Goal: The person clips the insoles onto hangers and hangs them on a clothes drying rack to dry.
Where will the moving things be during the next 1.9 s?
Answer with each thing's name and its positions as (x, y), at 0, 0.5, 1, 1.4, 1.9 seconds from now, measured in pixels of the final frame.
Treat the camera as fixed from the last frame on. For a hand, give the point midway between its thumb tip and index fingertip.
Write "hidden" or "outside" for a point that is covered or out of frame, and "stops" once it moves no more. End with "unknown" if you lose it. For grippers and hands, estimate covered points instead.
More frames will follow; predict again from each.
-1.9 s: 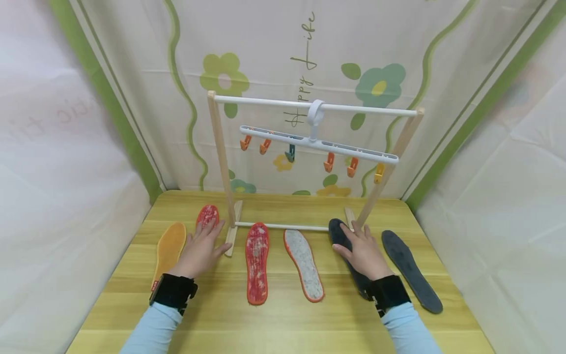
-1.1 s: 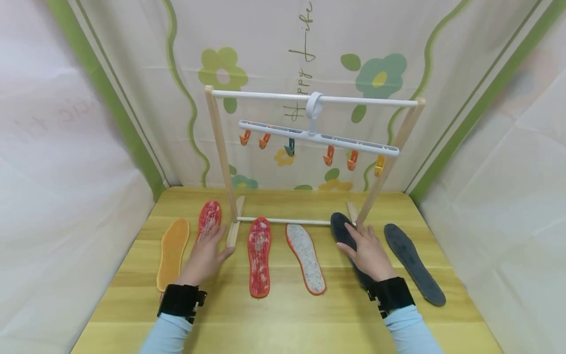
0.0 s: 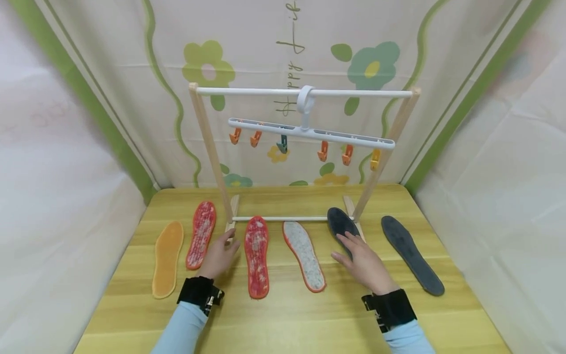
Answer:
red patterned insole: (256, 258) (256, 258) (257, 258) (257, 261) (270, 248)
left hand: (235, 236) (242, 223) (245, 225) (249, 229) (265, 218)
right hand: (336, 247) (356, 235) (388, 180) (383, 160) (372, 156)

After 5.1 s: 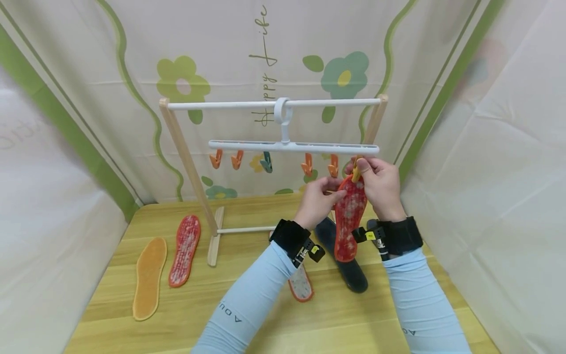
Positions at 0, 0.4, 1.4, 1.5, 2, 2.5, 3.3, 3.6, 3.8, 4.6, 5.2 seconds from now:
red patterned insole: (348, 217) (350, 217) (344, 211) (344, 210) (333, 209) (317, 199) stops
dark gray insole: (345, 265) (345, 265) (345, 265) (345, 265) (345, 265) (345, 265) (345, 265) (345, 265) (345, 265) (326, 249) (320, 255)
white hanger with colored clips: (287, 147) (286, 147) (282, 140) (283, 140) (280, 139) stops
left hand: (347, 188) (347, 189) (340, 189) (339, 189) (334, 190) (320, 192) (273, 229) (264, 248) (260, 258) (250, 296) (252, 297)
right hand: (355, 160) (354, 163) (343, 176) (342, 176) (342, 175) (352, 174) (358, 220) (351, 232) (345, 236) (334, 236) (331, 238)

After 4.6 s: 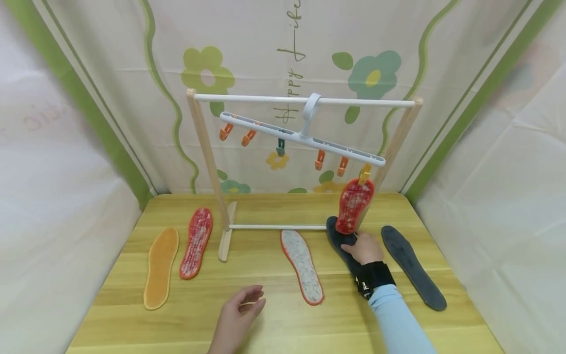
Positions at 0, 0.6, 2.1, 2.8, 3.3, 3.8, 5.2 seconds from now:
dark gray insole: (348, 256) (343, 263) (357, 280) (367, 271) (374, 252) (364, 242) (335, 232)
left hand: (263, 297) (265, 298) (271, 297) (273, 293) (274, 274) (293, 228) (346, 164)
right hand: (349, 241) (346, 242) (371, 255) (384, 252) (390, 243) (377, 239) (345, 226)

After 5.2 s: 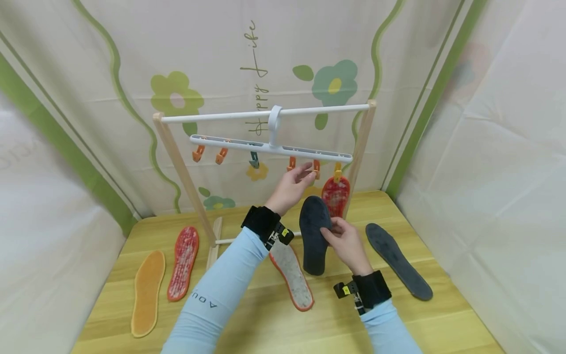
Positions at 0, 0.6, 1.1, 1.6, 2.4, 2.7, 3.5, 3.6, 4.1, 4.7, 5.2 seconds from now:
dark gray insole: (314, 234) (313, 227) (312, 223) (314, 220) (311, 219) (309, 216) (308, 210) (308, 210) (308, 209) stops
left hand: (315, 168) (320, 166) (321, 167) (322, 166) (321, 168) (317, 166) (313, 169) (312, 170) (307, 177) (294, 188) (272, 207)
right hand: (322, 227) (321, 220) (320, 217) (322, 213) (320, 210) (318, 209) (317, 213) (317, 213) (318, 219) (322, 228) (326, 240)

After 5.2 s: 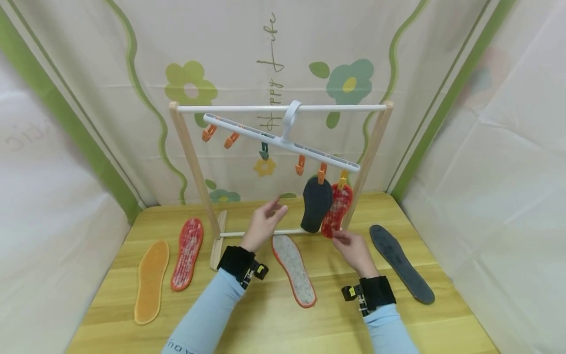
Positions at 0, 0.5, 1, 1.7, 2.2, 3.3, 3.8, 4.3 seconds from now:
white insole with orange rim: (294, 270) (294, 270) (294, 270) (292, 268) (293, 269) (295, 272) (295, 261) (295, 238)
left hand: (282, 203) (265, 239) (267, 271) (242, 292) (234, 295) (230, 293) (233, 265) (243, 216)
right hand: (333, 238) (327, 250) (305, 257) (290, 250) (283, 248) (291, 250) (295, 240) (299, 231)

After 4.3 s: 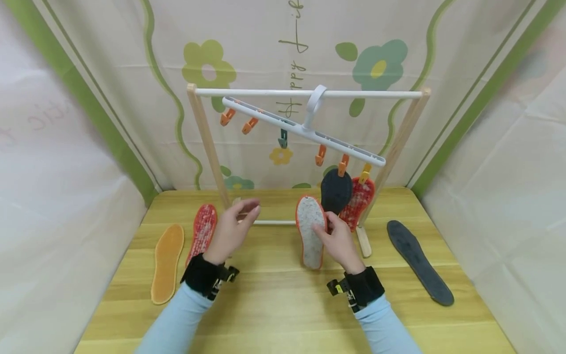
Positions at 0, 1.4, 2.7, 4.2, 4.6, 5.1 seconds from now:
white insole with orange rim: (310, 232) (317, 218) (317, 213) (317, 207) (319, 200) (320, 194)
left hand: (258, 207) (322, 151) (328, 154) (331, 154) (328, 152) (328, 150)
right hand: (315, 225) (321, 213) (322, 204) (321, 197) (322, 197) (323, 201)

